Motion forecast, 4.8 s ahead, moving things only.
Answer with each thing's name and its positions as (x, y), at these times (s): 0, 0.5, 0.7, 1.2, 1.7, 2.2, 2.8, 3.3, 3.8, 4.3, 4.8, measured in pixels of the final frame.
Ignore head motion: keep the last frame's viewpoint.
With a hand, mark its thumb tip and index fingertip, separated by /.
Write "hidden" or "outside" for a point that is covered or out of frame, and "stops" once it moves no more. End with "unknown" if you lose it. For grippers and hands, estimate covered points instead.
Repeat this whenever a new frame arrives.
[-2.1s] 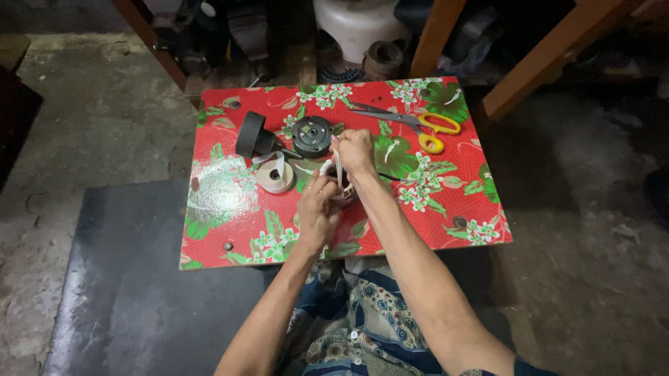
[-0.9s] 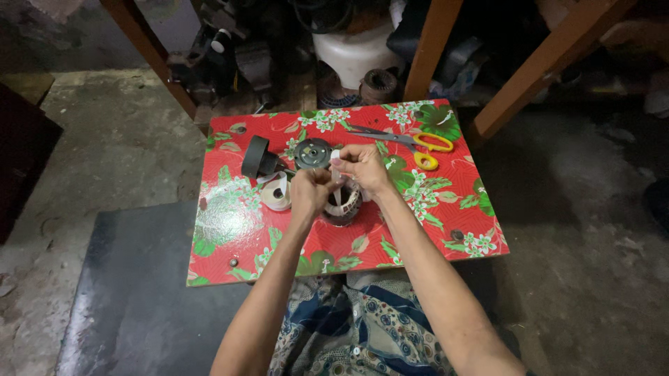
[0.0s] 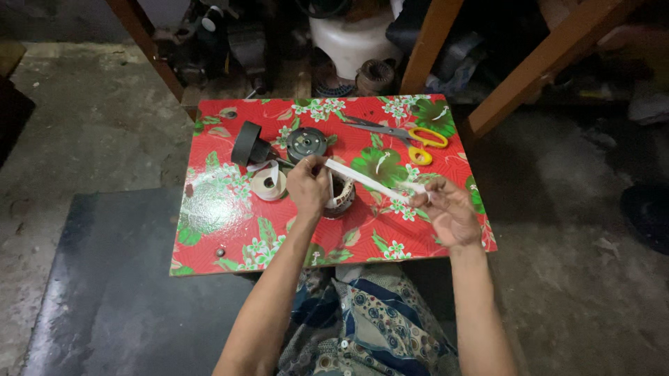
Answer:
white cloth tape strip: (362, 179) (358, 193) (359, 196) (360, 199) (360, 199) (358, 200) (357, 198) (354, 181) stops
right hand: (433, 195)/(428, 187) (401, 222)/(404, 225) (443, 198)/(444, 198) (427, 206)/(412, 199) (421, 205)/(417, 201) (427, 217)/(430, 215) (396, 216)/(395, 213) (365, 206)/(373, 197) (366, 209)/(376, 200) (362, 207)/(373, 201) (357, 203)/(369, 197)

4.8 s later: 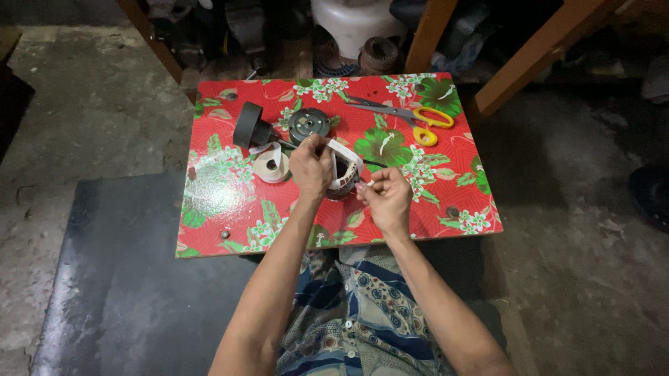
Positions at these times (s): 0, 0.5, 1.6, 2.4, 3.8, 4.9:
right hand: (359, 184)/(373, 178) (358, 182)/(371, 179) (354, 195)/(361, 188) (359, 190)/(363, 190) (356, 194)/(363, 198) (356, 192)/(361, 198)

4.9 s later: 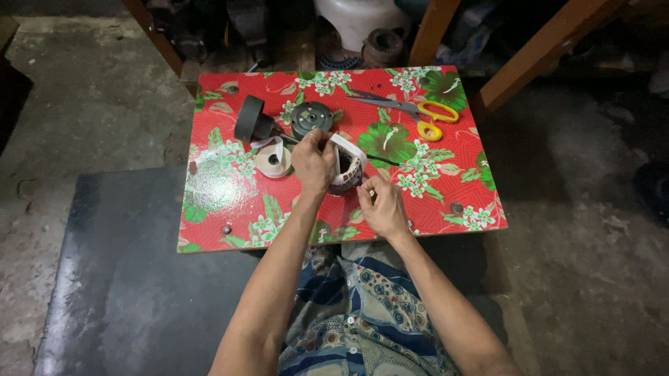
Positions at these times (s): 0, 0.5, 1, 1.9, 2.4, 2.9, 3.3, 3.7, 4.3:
left hand: (331, 138)/(328, 136) (331, 137)/(328, 137) (332, 139)/(329, 137) (334, 136)/(328, 137) (332, 138)/(328, 137) (333, 137)/(328, 137) (333, 138)/(329, 137) (332, 140)/(330, 137) (338, 155)/(338, 148)
right hand: (358, 187)/(364, 193) (355, 186)/(360, 187) (357, 192)/(357, 185) (352, 190)/(357, 190) (352, 187)/(357, 185) (351, 190)/(359, 183) (356, 186)/(362, 183) (348, 191)/(367, 180) (361, 182)/(362, 176)

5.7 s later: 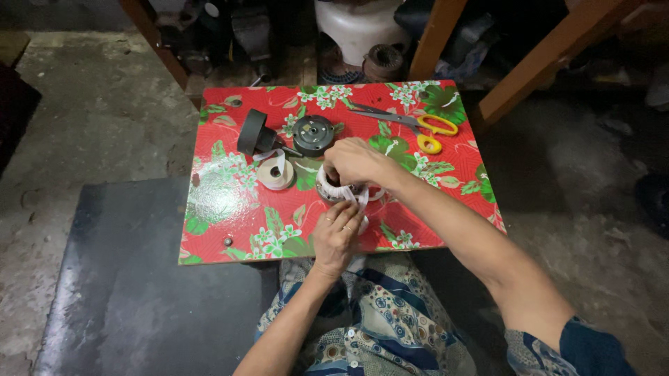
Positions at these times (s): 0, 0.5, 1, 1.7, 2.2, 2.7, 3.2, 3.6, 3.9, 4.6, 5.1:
left hand: (358, 223)/(361, 210) (358, 224)/(363, 214) (360, 232)/(364, 218) (356, 232)/(363, 218) (360, 226)/(365, 220) (351, 227)/(358, 205) (344, 199)/(345, 186) (342, 196)/(344, 192) (341, 202)/(348, 191) (341, 204)/(349, 195) (341, 206)/(351, 196)
right hand: (345, 179)/(337, 176) (345, 175)/(343, 177) (337, 144)/(338, 139) (355, 118)/(358, 103) (357, 190)/(357, 203) (352, 186)/(354, 194) (352, 184)/(353, 193) (354, 185)/(357, 196) (352, 187)/(357, 199) (350, 176)/(345, 171) (352, 148)/(347, 145)

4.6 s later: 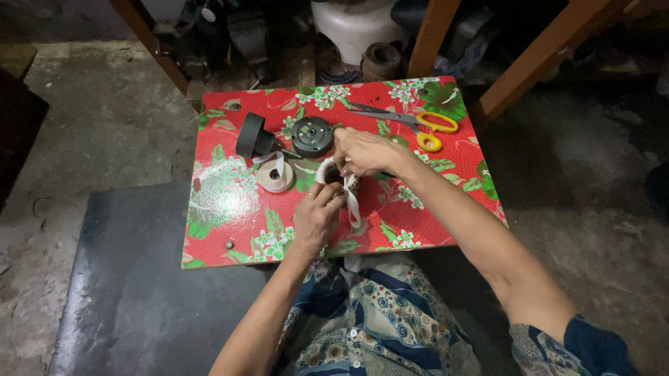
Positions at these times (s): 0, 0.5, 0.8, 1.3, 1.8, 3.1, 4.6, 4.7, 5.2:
white cloth tape strip: (353, 206) (347, 192) (341, 166) (343, 144) (336, 138) (332, 158) (339, 142) (341, 138) (344, 138)
left hand: (337, 204)/(345, 195) (337, 207)/(347, 196) (337, 206)/(347, 197) (343, 206)/(349, 196) (343, 174)/(331, 157) (337, 159)/(334, 162) (359, 191)/(332, 150) stops
right hand: (347, 176)/(342, 171) (347, 147)/(342, 145) (339, 125)/(342, 121) (341, 100)/(348, 98) (327, 96)/(333, 94) (345, 176)/(335, 165) (332, 159)/(333, 162) (335, 157)/(334, 161) (337, 156)/(337, 161)

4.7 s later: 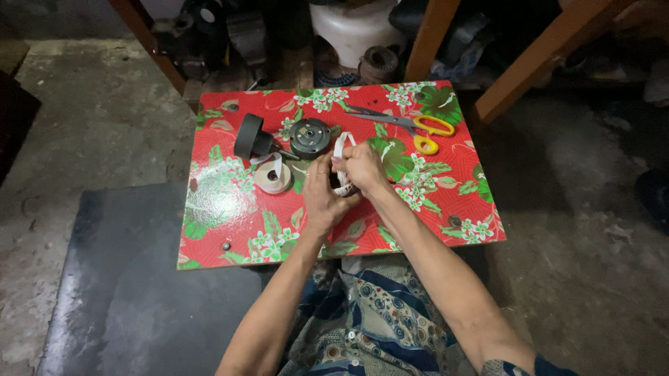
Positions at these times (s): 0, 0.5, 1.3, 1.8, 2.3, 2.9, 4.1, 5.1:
white cloth tape strip: (340, 141) (343, 141) (333, 148) (336, 145) (336, 144) (337, 142) (335, 140) (375, 139)
left hand: (357, 194)/(332, 153) (358, 195)/(332, 154) (359, 214)/(317, 138) (334, 198)/(331, 180) (329, 198)/(338, 190) (330, 200)/(337, 190) (338, 155)/(331, 154) (333, 153)/(328, 152)
right hand: (334, 159)/(333, 163) (336, 158)/(336, 163) (331, 165)/(326, 159) (328, 163)/(332, 166) (330, 161)/(331, 163) (329, 161)/(331, 163) (334, 134)/(333, 130) (439, 123)/(440, 113)

